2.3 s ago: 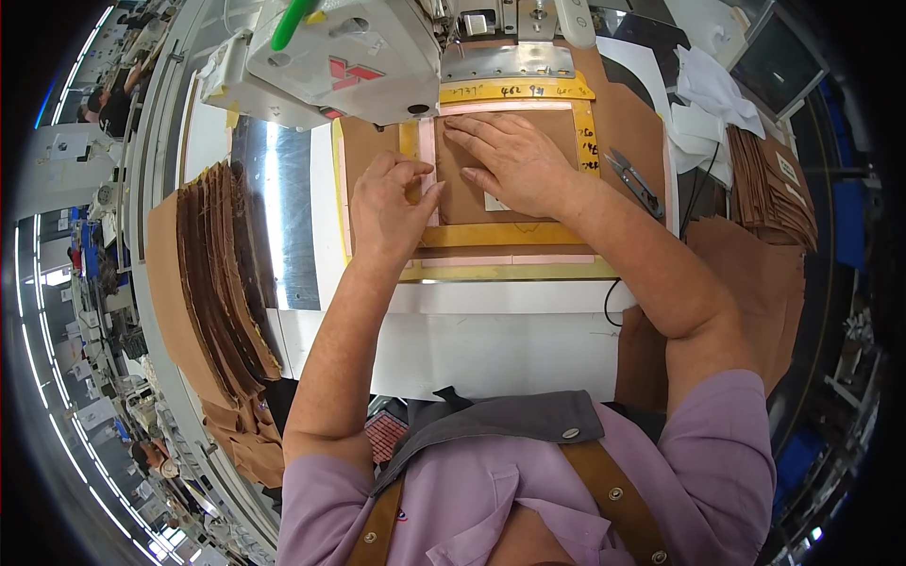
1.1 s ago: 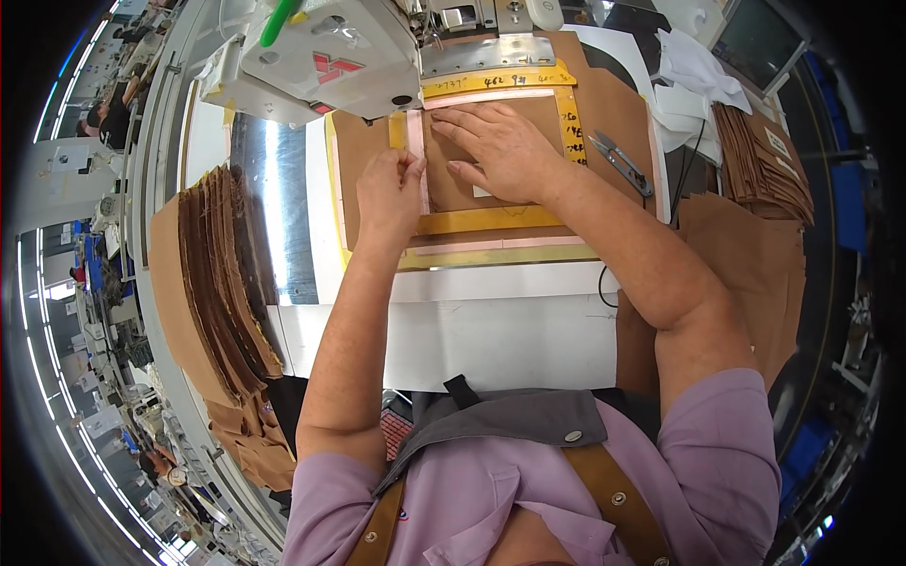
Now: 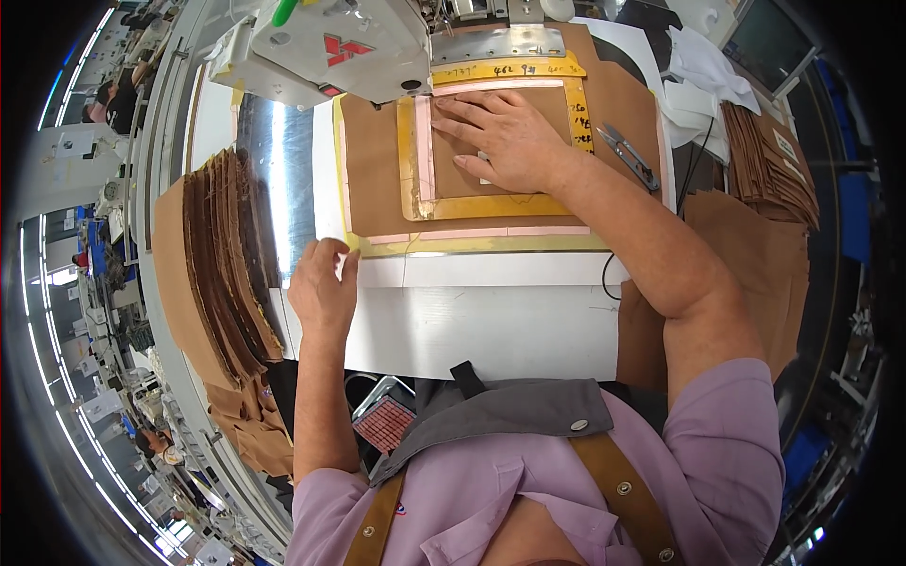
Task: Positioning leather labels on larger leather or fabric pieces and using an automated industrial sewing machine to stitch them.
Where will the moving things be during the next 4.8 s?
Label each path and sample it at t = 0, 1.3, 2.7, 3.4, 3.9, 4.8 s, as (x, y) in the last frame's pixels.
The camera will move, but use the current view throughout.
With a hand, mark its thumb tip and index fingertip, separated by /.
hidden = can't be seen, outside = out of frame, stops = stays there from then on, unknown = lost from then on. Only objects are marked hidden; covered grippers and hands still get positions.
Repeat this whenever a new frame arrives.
brown fabric panel with labeled pocket: (493, 147) (493, 149) (477, 146) (450, 147) (426, 150) (407, 156)
gray thread snips: (628, 157) (628, 157) (628, 157) (628, 157) (628, 157) (485, 143)
left hand: (354, 255)/(343, 264) (457, 163)/(441, 114) (456, 159)/(439, 113) (435, 156)/(405, 104) (411, 159)/(374, 113) (418, 151)/(409, 120)
right hand: (461, 157)/(438, 118) (501, 154)/(513, 107) (512, 151)/(525, 100) (476, 152)/(489, 102) (467, 148)/(479, 105) (478, 157)/(480, 119)

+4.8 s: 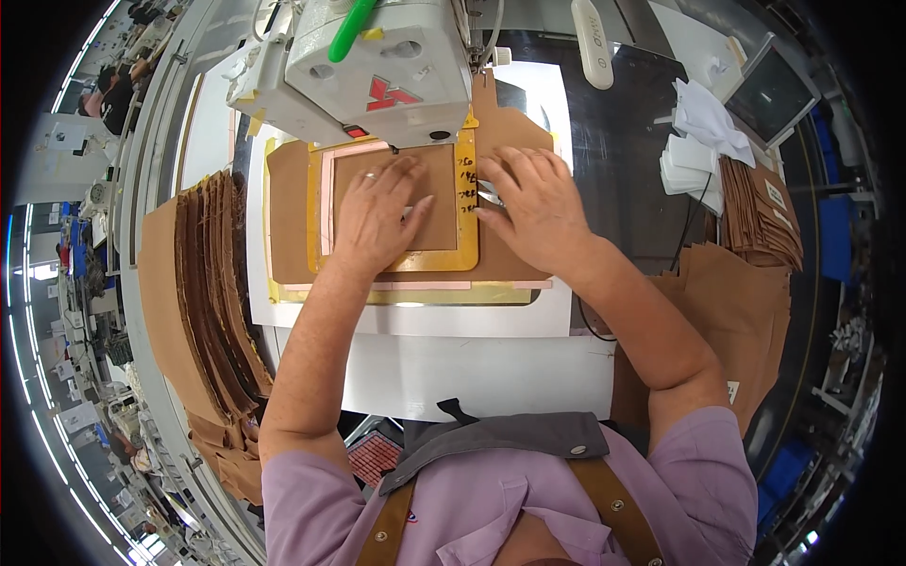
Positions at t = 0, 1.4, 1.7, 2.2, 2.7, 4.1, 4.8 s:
brown fabric panel with labeled pocket: (408, 201) (406, 206) (405, 205) (403, 206) (402, 207) (406, 198) (407, 166)
gray thread snips: (490, 195) (643, 199) stops
left hand: (419, 197)/(412, 163) (441, 187)/(443, 146) (443, 192)/(442, 152) (437, 229)/(444, 193) (438, 226)/(446, 196) (440, 201)/(444, 163) (431, 188)/(441, 158)
right hand: (481, 208)/(487, 170) (506, 132)/(527, 129) (511, 133)/(527, 131) (513, 130)/(528, 129) (472, 205)/(474, 181) (447, 260)/(451, 242) (444, 225)/(448, 197)

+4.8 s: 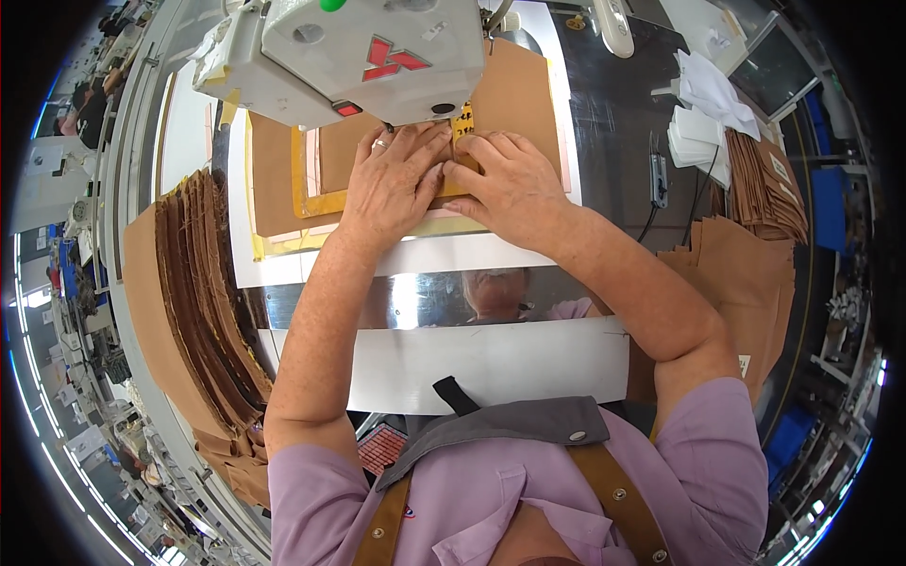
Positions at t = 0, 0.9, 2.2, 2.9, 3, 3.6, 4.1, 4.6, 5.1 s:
brown fabric panel with labeled pocket: (406, 144) (418, 127) (469, 78) (507, 85) (516, 87) (481, 270) (742, 346) (724, 335) (724, 339)
left hand: (435, 166)/(444, 135) (421, 196)/(408, 141) (386, 250)/(354, 211) (392, 164)/(383, 155) (373, 178)/(370, 173) (392, 367)/(384, 364) (590, 418)/(617, 408) (633, 382)/(641, 374) (663, 365)/(681, 357)
right hand: (452, 205)/(455, 175) (469, 146)/(470, 119) (580, 123)/(605, 93) (618, 133)/(624, 121) (632, 142)/(631, 141) (601, 281)/(616, 253) (818, 350)/(829, 332) (763, 384)/(768, 378) (701, 389)/(718, 373)

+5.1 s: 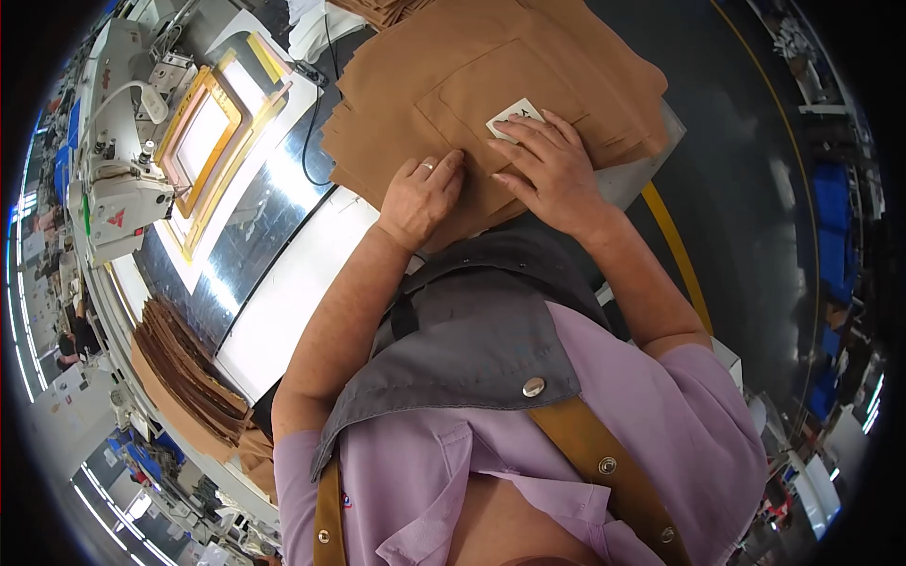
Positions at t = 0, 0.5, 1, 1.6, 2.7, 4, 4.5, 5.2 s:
brown fabric panel with labeled pocket: (493, 110) (491, 112) (492, 109) (500, 102) (505, 98) (622, 134) (622, 134) hidden
stack of brown panels with sewn pockets: (493, 120) (493, 120) (493, 120) (494, 111) (506, 104) (622, 135) (622, 135) hidden
left hand: (449, 187)/(459, 166) (457, 208)/(453, 196) (432, 232)/(431, 229) (369, 206)/(357, 177) (444, 160)/(419, 126) (589, 219)/(571, 205) (436, 266)/(455, 261) (434, 390)/(419, 378)
right hand: (502, 175)/(497, 144) (501, 173)/(491, 141) (500, 173)/(492, 140) (655, 121)/(620, 106) (614, 107)/(614, 94) (689, 186)/(701, 182) (589, 218)/(589, 207) (368, 218)/(341, 213)

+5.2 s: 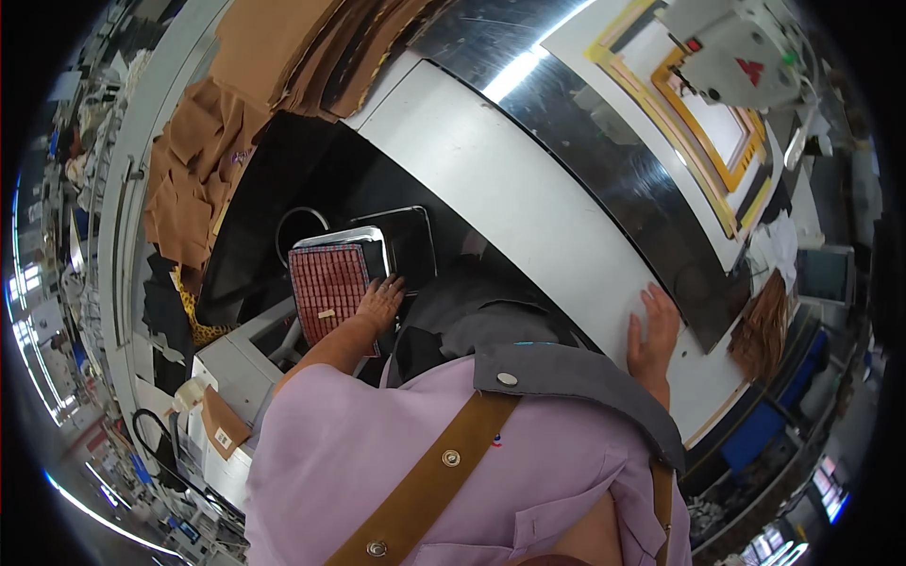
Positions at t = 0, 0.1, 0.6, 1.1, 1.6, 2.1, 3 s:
small white fabric piece: hidden hidden hidden hidden hidden (749, 244) (678, 184)
left hand: (396, 316)/(400, 293) (397, 313)/(406, 297) (411, 280)/(418, 261) (619, 186)/(645, 166) (620, 269)/(654, 256) unknown
right hand: (642, 317)/(651, 295) (601, 294)/(603, 267) (582, 291)/(586, 262) (683, 270)/(702, 253) (729, 297)/(738, 292) (752, 248)/(752, 253) (677, 201)/(690, 195)

